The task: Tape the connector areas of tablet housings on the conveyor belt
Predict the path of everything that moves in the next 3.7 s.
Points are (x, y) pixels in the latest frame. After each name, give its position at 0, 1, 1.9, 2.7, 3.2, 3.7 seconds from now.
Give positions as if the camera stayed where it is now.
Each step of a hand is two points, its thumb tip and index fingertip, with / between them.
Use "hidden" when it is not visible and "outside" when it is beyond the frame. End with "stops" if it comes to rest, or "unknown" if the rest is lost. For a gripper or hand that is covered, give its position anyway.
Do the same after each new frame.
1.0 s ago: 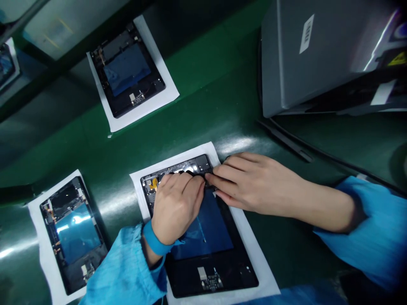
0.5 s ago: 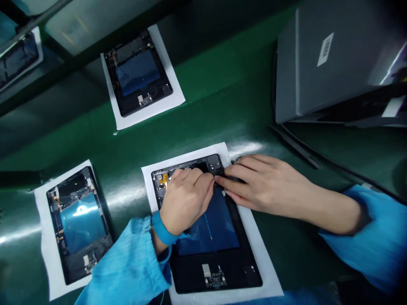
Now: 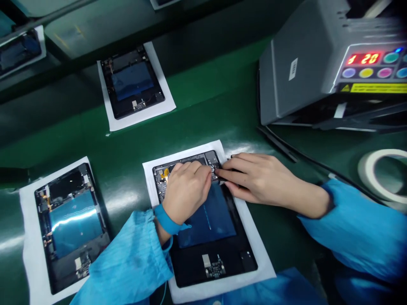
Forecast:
small piece of white tape: (222, 183) (214, 163) (213, 163) (212, 164) (213, 166) hidden
right hand: (225, 181)/(217, 174) (222, 164)/(216, 157) (219, 163)/(216, 161) (218, 166)/(215, 165) (218, 167)/(217, 167) (219, 169)/(217, 169)

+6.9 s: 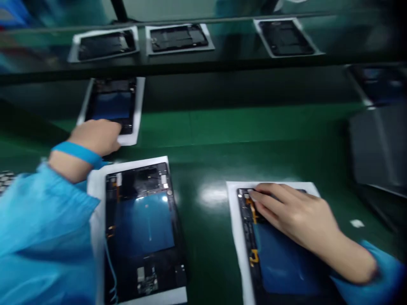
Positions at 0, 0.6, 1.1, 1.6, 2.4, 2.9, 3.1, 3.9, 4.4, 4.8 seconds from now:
black tablet housing on white sheet: (113, 103) (131, 99) (229, 188) (307, 259) (317, 261) stops
small piece of white tape: hidden hidden outside outside (324, 190) (295, 189) (292, 189) hidden hidden hidden
left hand: (115, 141)/(115, 134) (147, 119)/(139, 121) unknown
right hand: (259, 199)/(253, 196) (280, 221)/(258, 206) outside outside (306, 196)/(296, 190) (288, 196)/(279, 192) (287, 198)/(275, 193) outside outside outside

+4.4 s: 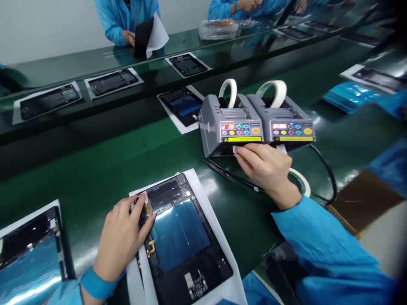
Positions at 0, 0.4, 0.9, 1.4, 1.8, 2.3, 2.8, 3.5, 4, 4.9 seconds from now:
small piece of white tape: (235, 150) (200, 184) (204, 186) (194, 190) (192, 195) (194, 196) (193, 199) stops
left hand: (151, 213)/(145, 195) (181, 204)/(176, 196) (195, 189)/(194, 194) (189, 195)/(190, 193) (187, 194)/(190, 193) (186, 194)/(189, 194) (184, 192)/(187, 196) (184, 192)/(186, 196) (185, 193)/(186, 195) (188, 196)/(189, 197)
right hand: (240, 154)/(238, 151) (206, 186)/(205, 186) (208, 183)/(204, 181) (199, 186)/(195, 184) (195, 191)/(189, 187) (196, 193)/(189, 188) (196, 197)/(188, 190) (197, 198)/(188, 193) (197, 198)/(191, 190) (196, 198)/(190, 186)

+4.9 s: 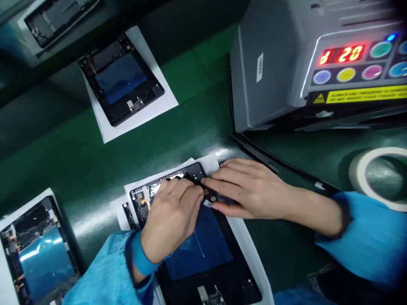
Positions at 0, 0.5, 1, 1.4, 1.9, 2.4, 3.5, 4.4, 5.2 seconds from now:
black tablet housing on white sheet: (121, 80) (121, 80) (121, 80) (121, 80) (121, 80) (121, 80) (121, 80) (121, 80) (13, 164)
small piece of white tape: (208, 204) (209, 204) (208, 205) (208, 204) (208, 204) (208, 207) (197, 188) (198, 193) hidden
left hand: (200, 197)/(202, 196) (199, 197)/(202, 197) (199, 197)/(202, 199) (202, 197)/(206, 197) (199, 197)/(204, 196) (194, 196)/(196, 195) (193, 197)/(194, 199) (165, 239)/(167, 224) (135, 282)/(131, 261)
right hand: (212, 202)/(203, 182) (212, 202)/(204, 186) (212, 203)/(202, 187) (212, 200)/(204, 185) (213, 201)/(206, 187) (213, 206)/(202, 192) (203, 189)/(201, 187) (212, 209)/(202, 198) (65, 203)/(68, 191)

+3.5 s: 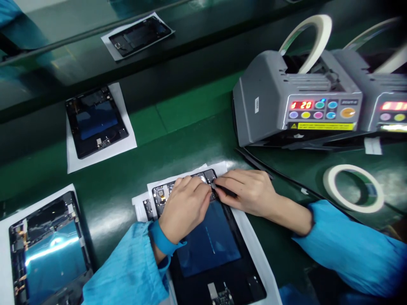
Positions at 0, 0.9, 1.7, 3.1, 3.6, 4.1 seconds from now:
black tablet housing on white sheet: (97, 122) (97, 122) (78, 141) (199, 236) (204, 240) (210, 245)
left hand: (210, 193)/(209, 196) (191, 222)/(192, 210) (152, 273)/(151, 251) (175, 298)/(173, 266) unknown
right hand: (219, 186)/(216, 184) (226, 203)/(216, 195) (95, 192)/(98, 182) (306, 160)/(303, 145) (293, 156)/(291, 144) (304, 142)/(298, 141)

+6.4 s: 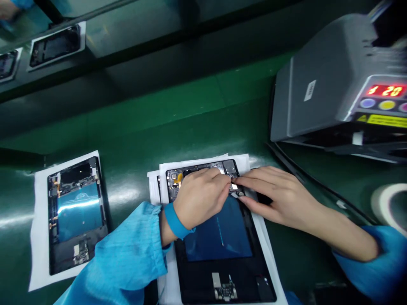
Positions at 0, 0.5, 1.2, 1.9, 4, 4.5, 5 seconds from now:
small piece of white tape: (235, 195) (237, 171) (236, 171) hidden hidden hidden hidden
right hand: (242, 196)/(234, 184) (245, 172)/(238, 170) (242, 172)/(237, 171) (244, 190)/(232, 174) unknown

